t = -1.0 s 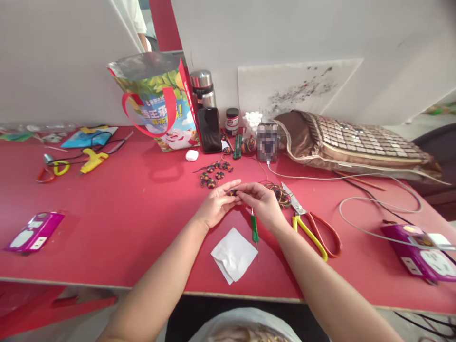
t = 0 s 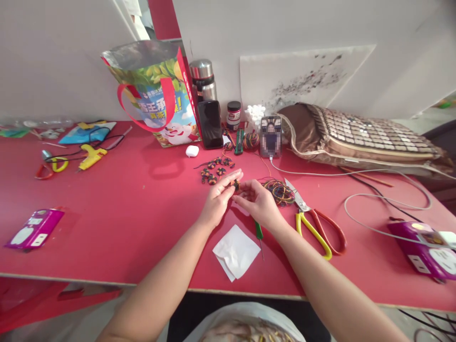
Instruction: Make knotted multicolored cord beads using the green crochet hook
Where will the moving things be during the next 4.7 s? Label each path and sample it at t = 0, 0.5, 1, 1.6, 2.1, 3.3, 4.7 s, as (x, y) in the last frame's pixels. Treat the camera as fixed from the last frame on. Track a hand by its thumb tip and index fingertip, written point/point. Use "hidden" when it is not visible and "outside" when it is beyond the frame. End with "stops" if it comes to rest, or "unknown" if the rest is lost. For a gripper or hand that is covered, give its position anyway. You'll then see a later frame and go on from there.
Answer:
knotted multicolored cord bead: (236, 186) (238, 185) (245, 188) (243, 186) (242, 187) (243, 190) (242, 185)
left hand: (238, 188)/(243, 173) (240, 187)/(244, 174) (246, 190)/(243, 181) (237, 187)/(237, 191) (248, 190)/(243, 183) (246, 188)/(240, 186) (243, 188)/(236, 184)
right hand: (232, 198)/(239, 190) (239, 189)/(243, 188) (250, 180)/(253, 186) (250, 182)/(254, 188) (248, 186)/(247, 188) (249, 190)/(247, 190) (250, 182)/(248, 176)

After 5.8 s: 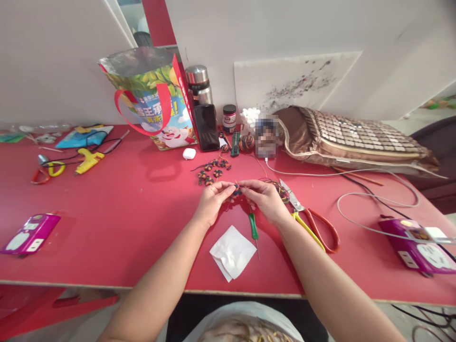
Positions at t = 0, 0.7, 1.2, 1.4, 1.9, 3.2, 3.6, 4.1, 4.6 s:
knotted multicolored cord bead: (237, 190) (241, 186) (232, 189) (232, 189) (231, 190) (239, 210) (232, 208) (238, 194) (243, 197)
left hand: (239, 187)/(234, 188) (240, 196)/(238, 195) (220, 193)/(221, 195) (224, 191)/(225, 186) (234, 193)/(233, 190) (241, 211)/(236, 207) (237, 211)/(231, 206) (240, 195)/(235, 190) (239, 193)/(239, 190)
right hand: (240, 189)/(237, 186) (244, 184)/(244, 182) (251, 185)/(243, 179) (255, 183)/(247, 179) (254, 183)/(247, 179) (240, 197)/(241, 200) (241, 198)/(241, 202) (247, 183)/(251, 190) (247, 185)/(252, 192)

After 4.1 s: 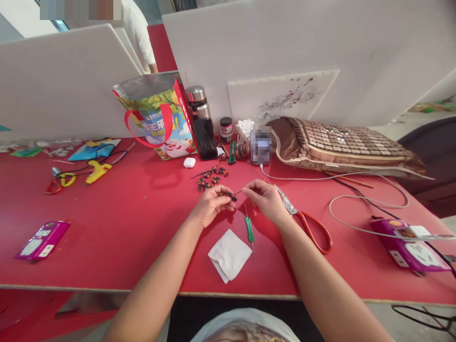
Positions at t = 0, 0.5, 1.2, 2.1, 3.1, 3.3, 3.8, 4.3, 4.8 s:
knotted multicolored cord bead: (234, 199) (237, 200) (237, 203) (233, 203) (234, 207) (236, 204) (234, 205) (227, 204) (230, 178)
left hand: (235, 199)/(231, 195) (234, 197)/(235, 195) (239, 203)/(238, 199) (238, 199)/(232, 201) (242, 201)/(236, 205) (244, 206)/(240, 202) (243, 204)/(237, 206) (234, 200)/(229, 199) (230, 178)/(230, 175)
right hand: (241, 188)/(246, 195) (240, 189)/(246, 196) (241, 189)/(245, 196) (257, 175)/(251, 175) (240, 186)/(247, 197) (242, 185)/(245, 194) (243, 184)/(246, 194) (248, 181)/(248, 187) (261, 177)/(259, 174)

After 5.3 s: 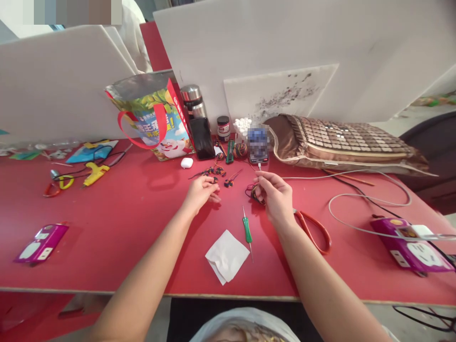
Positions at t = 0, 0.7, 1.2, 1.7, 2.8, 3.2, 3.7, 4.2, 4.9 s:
folded white tissue: (227, 256) (227, 256) (233, 260) (225, 202) (220, 210) stops
bundle of multicolored cord: (256, 193) (256, 193) (256, 193) (256, 193) (271, 201) (239, 250) (218, 255) (165, 226) (167, 265)
left hand: (219, 186)/(216, 181) (225, 190)/(224, 174) (251, 316)/(252, 251) (246, 215)/(238, 193) (236, 204)/(255, 207) (244, 258)/(254, 229) (229, 261)/(225, 237) (151, 230)/(149, 225) (173, 236)/(168, 243)
right hand: (260, 177)/(258, 175) (259, 178)/(258, 176) (264, 177)/(261, 173) (324, 189)/(320, 184) (275, 210)/(270, 205) (271, 213)/(263, 209) (253, 190)/(249, 190) (288, 169)/(292, 165) (202, 320)/(198, 258)

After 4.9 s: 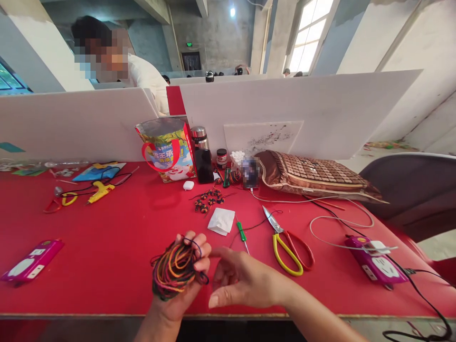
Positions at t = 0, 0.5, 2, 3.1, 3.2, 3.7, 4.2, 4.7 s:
bundle of multicolored cord: (175, 268) (171, 282) (77, 251) (141, 234) (139, 236) (152, 246) (154, 246) (189, 245)
left hand: (184, 240)/(180, 245) (200, 276)/(218, 255) (77, 233)/(73, 236) (133, 223)/(137, 218) (132, 223)/(135, 221) (157, 236)/(151, 232) (237, 212)/(239, 221) (233, 217)/(224, 224)
right hand: (206, 308)/(201, 265) (265, 205)/(267, 216) (360, 175)/(353, 173) (277, 220)/(283, 226) (283, 214)/(288, 219) unknown

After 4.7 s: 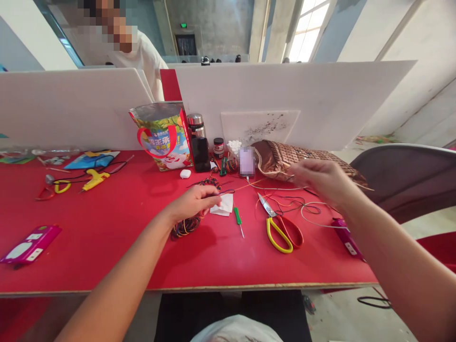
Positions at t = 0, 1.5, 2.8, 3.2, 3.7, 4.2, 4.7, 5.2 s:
bundle of multicolored cord: (185, 225) (163, 215) (185, 222) (185, 222) (185, 224) (187, 221) stops
left hand: (227, 199)/(218, 207) (228, 197)/(228, 173) (221, 190)/(217, 202) (212, 192)/(210, 201) (230, 193)/(227, 202) (213, 190)/(212, 198) (201, 190)/(201, 197) (220, 191)/(220, 197)
right hand: (288, 166)/(290, 175) (283, 154)/(289, 156) (269, 163)/(269, 165) (277, 165)/(284, 172) (231, 200)/(229, 197) (277, 173)/(280, 173) (283, 172)/(288, 178) (231, 193)/(233, 197)

